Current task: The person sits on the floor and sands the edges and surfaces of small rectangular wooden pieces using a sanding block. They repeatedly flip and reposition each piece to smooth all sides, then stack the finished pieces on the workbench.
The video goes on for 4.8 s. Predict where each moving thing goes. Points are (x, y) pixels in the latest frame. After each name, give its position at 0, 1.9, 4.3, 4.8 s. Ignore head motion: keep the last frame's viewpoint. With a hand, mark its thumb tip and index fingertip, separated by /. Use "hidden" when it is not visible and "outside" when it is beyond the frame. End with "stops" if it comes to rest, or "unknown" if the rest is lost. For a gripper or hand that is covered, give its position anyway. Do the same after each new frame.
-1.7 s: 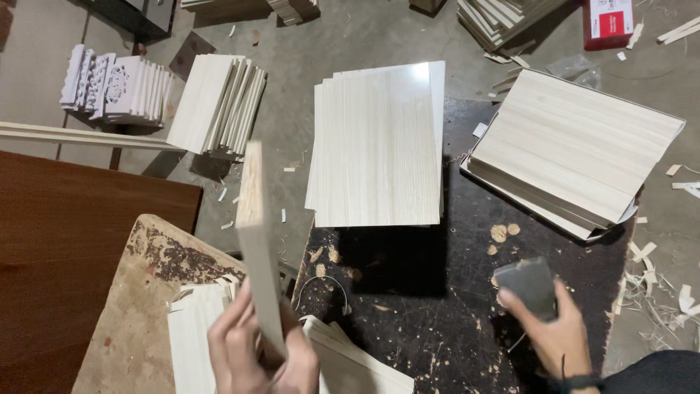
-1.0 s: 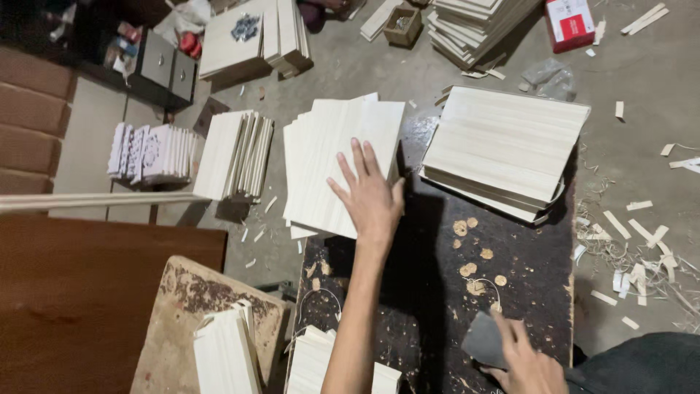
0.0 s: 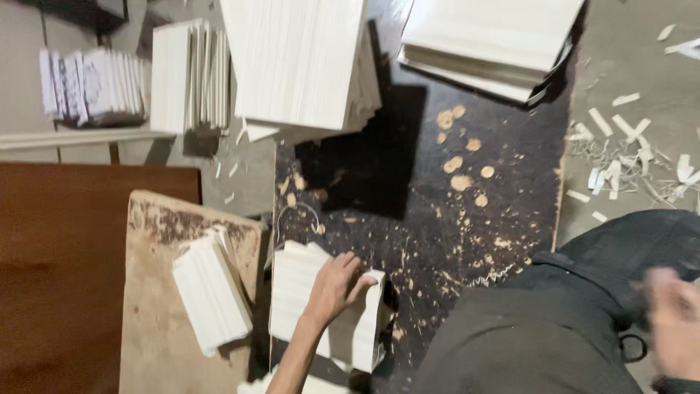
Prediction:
small pale wooden panel: (326, 310) hidden hidden (433, 206)
left hand: (373, 282)/(357, 269) (511, 136)/(488, 145) unknown
right hand: (589, 284)/(643, 265) (684, 66)/(621, 95) unknown

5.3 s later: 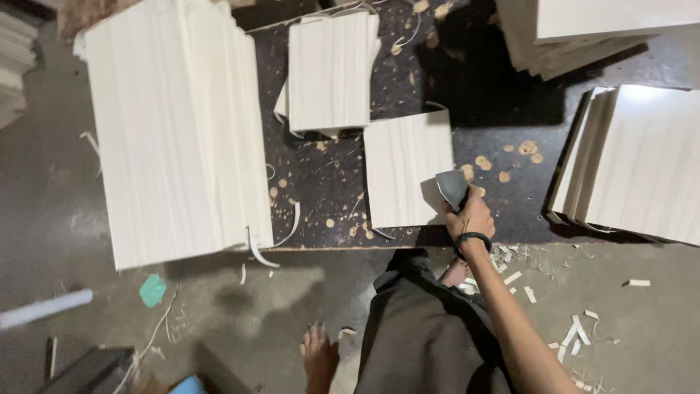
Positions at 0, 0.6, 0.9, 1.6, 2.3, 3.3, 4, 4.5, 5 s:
metal scraper with black handle: (453, 189) (456, 238) (443, 239) (445, 235) (405, 215) (394, 207) (424, 269) (440, 246) (442, 257)
small pale wooden panel: (409, 170) (408, 174) (410, 175) (412, 174) (406, 171) (400, 168) (403, 177) (406, 180) (397, 184)
left hand: (337, 342)/(323, 317) (403, 214)/(395, 159) (399, 206)/(398, 169) (400, 201)/(406, 173) (385, 187)/(407, 171) (378, 200)/(390, 179) (418, 229)/(423, 220) (425, 133)/(432, 109) (431, 136)/(427, 144)
right hand: (448, 205)/(470, 189) (442, 252)/(476, 228) (430, 240)/(456, 219) (430, 229)/(453, 212) (404, 235)/(410, 200) (378, 216)/(404, 186) (409, 274)/(450, 263) (428, 247)/(467, 243) (428, 253)/(459, 238)

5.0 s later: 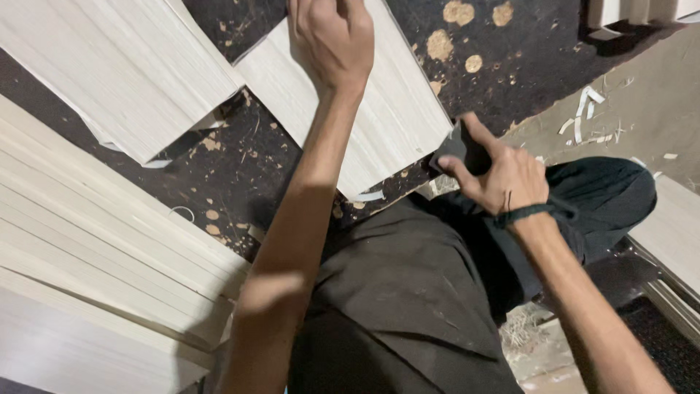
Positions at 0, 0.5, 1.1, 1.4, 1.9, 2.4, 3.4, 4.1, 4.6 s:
metal scraper with black handle: (459, 151) (460, 199) (461, 259) (511, 213) (477, 206) (486, 183) (433, 114) (415, 112) (409, 113)
small pale wooden panel: (345, 96) (347, 91) (375, 121) (365, 133) (370, 141) (370, 142) (356, 133) (353, 136) (362, 142)
left hand: outside outside (444, 210)/(443, 195) (398, 252)/(386, 239) (434, 140)/(452, 88) (444, 139)/(465, 87) (437, 197)/(449, 184) (414, 214)/(422, 202) (418, 225)/(425, 214)

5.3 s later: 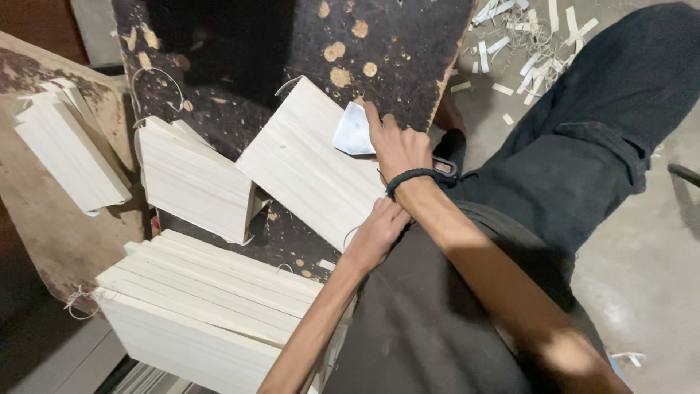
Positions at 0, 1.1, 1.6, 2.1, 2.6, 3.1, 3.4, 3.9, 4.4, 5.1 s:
metal scraper with black handle: (357, 131) (321, 156) (309, 199) (356, 121) (437, 69) (452, 111) (410, 116) (408, 121) (431, 109) (464, 92)
small pale wooden panel: (323, 166) (321, 151) (309, 158) (309, 158) (311, 163) (299, 119) (307, 111) (334, 118) (335, 119) (352, 135)
left hand: (410, 218)/(417, 204) (399, 227)/(400, 223) (367, 264)/(372, 254) unknown
right hand: (387, 141)/(374, 99) (322, 167)/(321, 166) (332, 191)/(318, 181) (341, 129)/(344, 115) (446, 103)/(448, 29) (434, 134)/(464, 79) (401, 134)/(423, 80) (395, 138)/(408, 80) (313, 83)/(298, 34) (442, 121)/(482, 61)

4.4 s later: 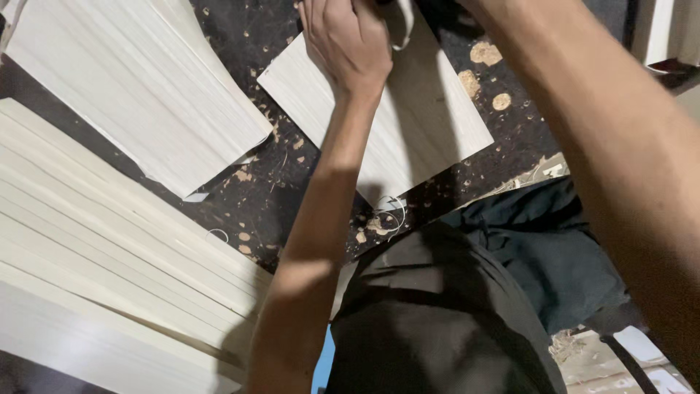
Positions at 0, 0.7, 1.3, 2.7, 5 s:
metal scraper with black handle: (496, 170) (524, 169) (565, 170) (496, 198) outside
small pale wooden panel: (377, 101) (384, 130) (401, 168) (399, 116) hidden
left hand: outside (412, 47)/(380, 17) (400, 155)/(369, 128) (454, 158)/(476, 115) unknown
right hand: (396, 53)/outside (490, 183)/(554, 153) (528, 167)/(598, 163) (515, 170)/(490, 194) outside

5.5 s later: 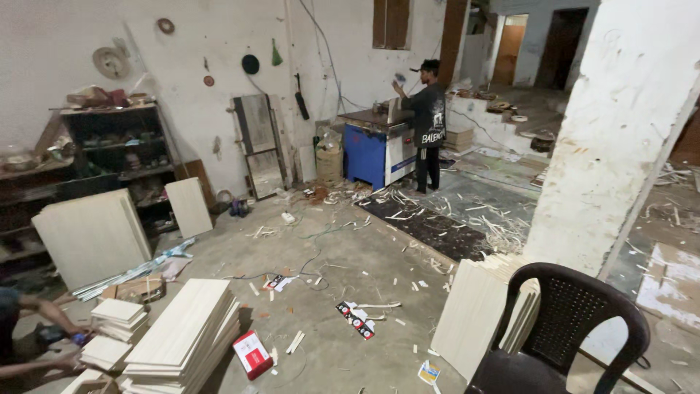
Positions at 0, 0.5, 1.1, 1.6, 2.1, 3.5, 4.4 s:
right hand: (377, 371)/(382, 344) outside outside outside outside outside outside

